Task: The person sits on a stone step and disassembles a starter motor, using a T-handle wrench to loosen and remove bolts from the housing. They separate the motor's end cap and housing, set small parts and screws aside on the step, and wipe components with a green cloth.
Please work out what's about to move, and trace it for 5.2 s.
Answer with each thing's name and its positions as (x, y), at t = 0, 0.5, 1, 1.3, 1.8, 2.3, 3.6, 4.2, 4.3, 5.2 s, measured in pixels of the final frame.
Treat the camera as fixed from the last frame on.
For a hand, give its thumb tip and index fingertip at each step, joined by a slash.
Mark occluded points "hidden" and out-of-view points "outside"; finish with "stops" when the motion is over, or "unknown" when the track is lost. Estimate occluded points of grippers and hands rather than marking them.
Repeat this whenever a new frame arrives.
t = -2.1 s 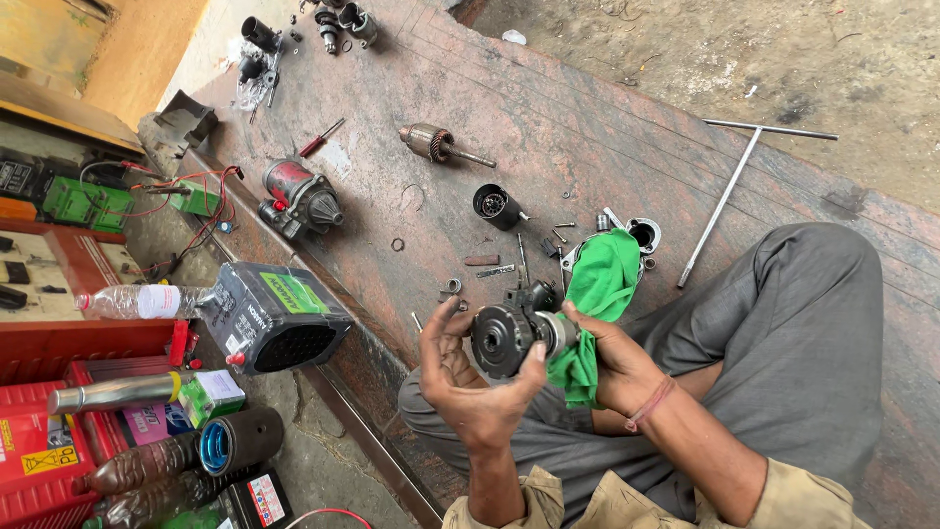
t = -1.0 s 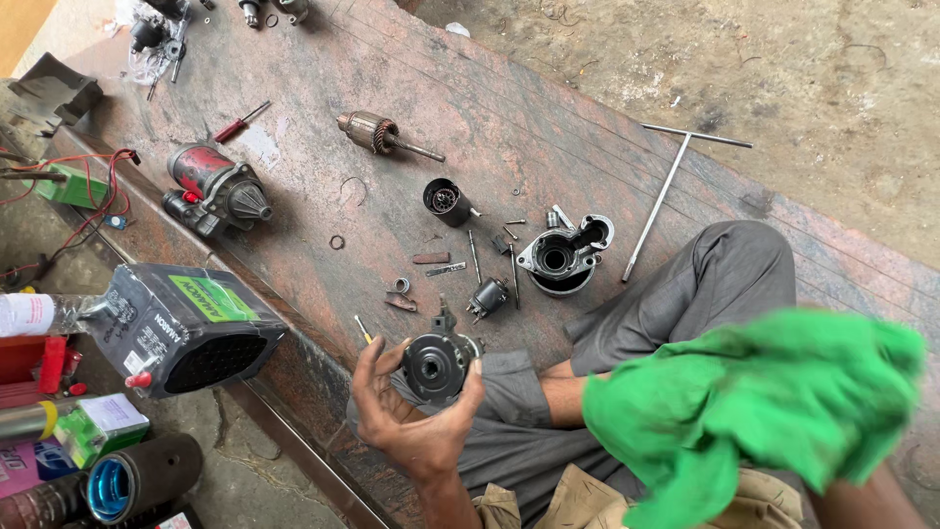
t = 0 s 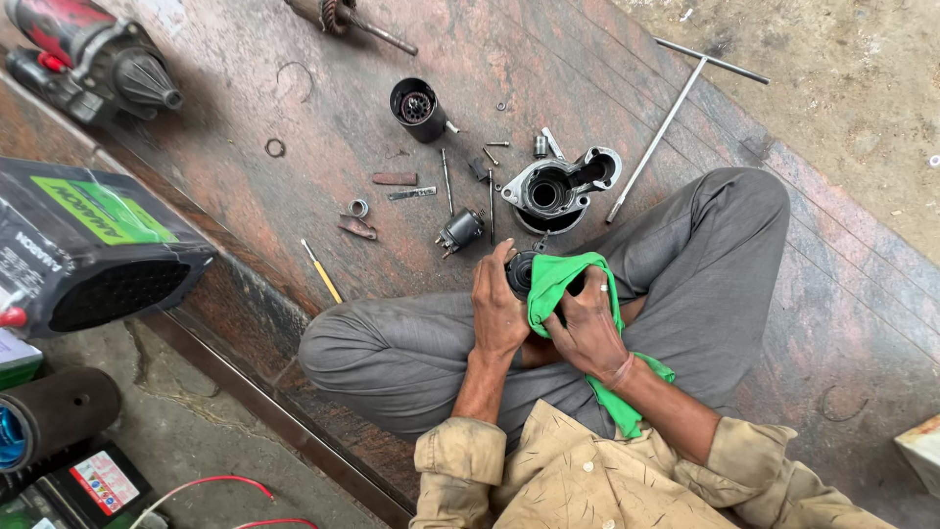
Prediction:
round black gear assembly: (524, 272) (509, 274) (519, 270) (523, 271) (517, 273) (511, 260) stops
green cloth: (566, 287) (547, 284) (546, 290) (553, 289) (558, 276) (551, 270) (580, 297) (585, 296) (583, 295) (554, 307)
left hand: (546, 284)/(508, 240) (528, 285)/(503, 246) (537, 286)/(507, 249) (540, 283)/(509, 246) (540, 283)/(501, 245) (531, 273)/(501, 234) (518, 288)/(492, 239) (520, 288)/(501, 239) (520, 287)/(500, 239) (515, 281)/(495, 238)
right hand: (547, 317)/(546, 283) (526, 305)/(526, 285) (529, 314)/(536, 300) (543, 311)/(549, 298) (548, 299)/(550, 279) (534, 294)/(537, 272) (557, 284)/(558, 265) (556, 280)/(567, 269) (556, 274)/(568, 265) (518, 256)/(532, 249)

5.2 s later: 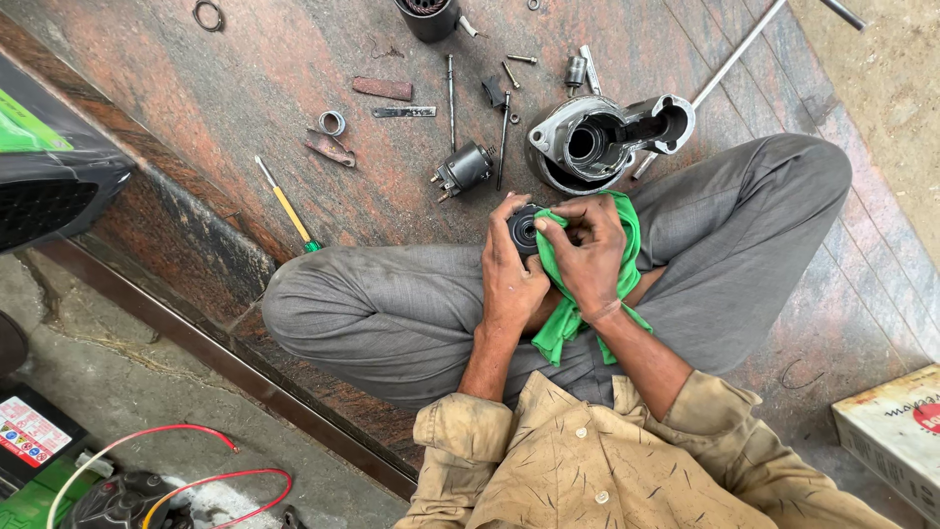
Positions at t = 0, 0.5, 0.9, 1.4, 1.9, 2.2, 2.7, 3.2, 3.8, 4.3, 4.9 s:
green cloth: (576, 287) (574, 286) (570, 283) (587, 265) (572, 286) (569, 291) (569, 294) (585, 289) stops
long steel bolt: (451, 101) (451, 101) (451, 101) (451, 101) (451, 101) (451, 101) (451, 101) (451, 101) (437, 130) (509, 178) (589, 230)
left hand: (533, 251)/(520, 199) (537, 249)/(523, 200) (531, 255)/(512, 199) (536, 247)/(502, 194) (536, 258)/(504, 199) (538, 256)/(507, 201) (539, 263)/(507, 203) (537, 255)/(502, 199) (537, 263)/(501, 203) (544, 250)/(503, 201) (557, 251)/(511, 200)
right hand: (540, 220)/(557, 213) (547, 233)/(563, 209) (536, 222)/(566, 209) (516, 216)/(561, 210) (543, 224)/(560, 222) (541, 235)/(562, 224) (541, 228)/(556, 223) (532, 249)/(531, 212) (423, 123)/(433, 117) (508, 218)/(501, 201) (642, 268)/(628, 259)

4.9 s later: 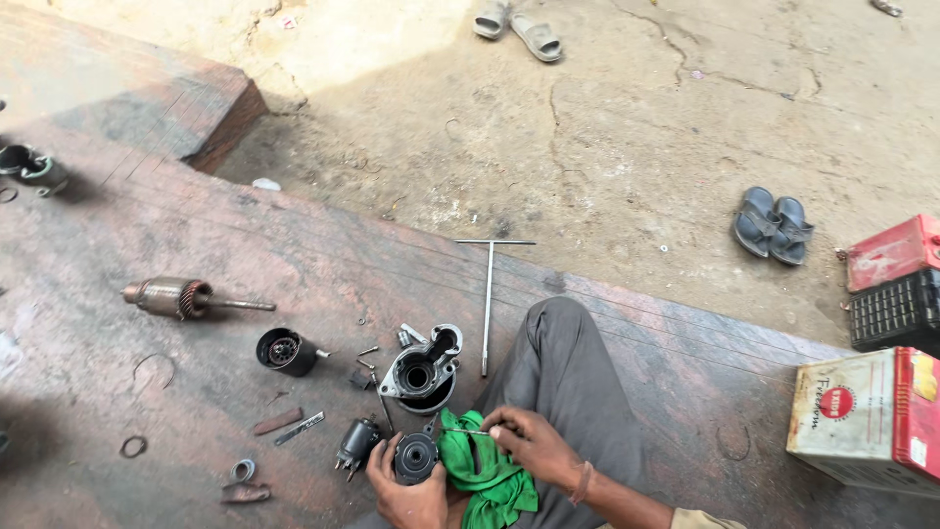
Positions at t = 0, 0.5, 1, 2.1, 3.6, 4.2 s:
round black gear assembly: (416, 457) hidden hidden (408, 435) (408, 416) (410, 417)
long steel bolt: (470, 431) (433, 396) (396, 364) (456, 409) (449, 414) (470, 361)
silver starter motor housing: (421, 367) (422, 363) (384, 333) stops
right hand: (490, 430)/(481, 430) (444, 389)/(436, 379) (411, 357)/(401, 346) (469, 415)/(462, 407) (449, 408)/(452, 412) (469, 365)/(467, 360)

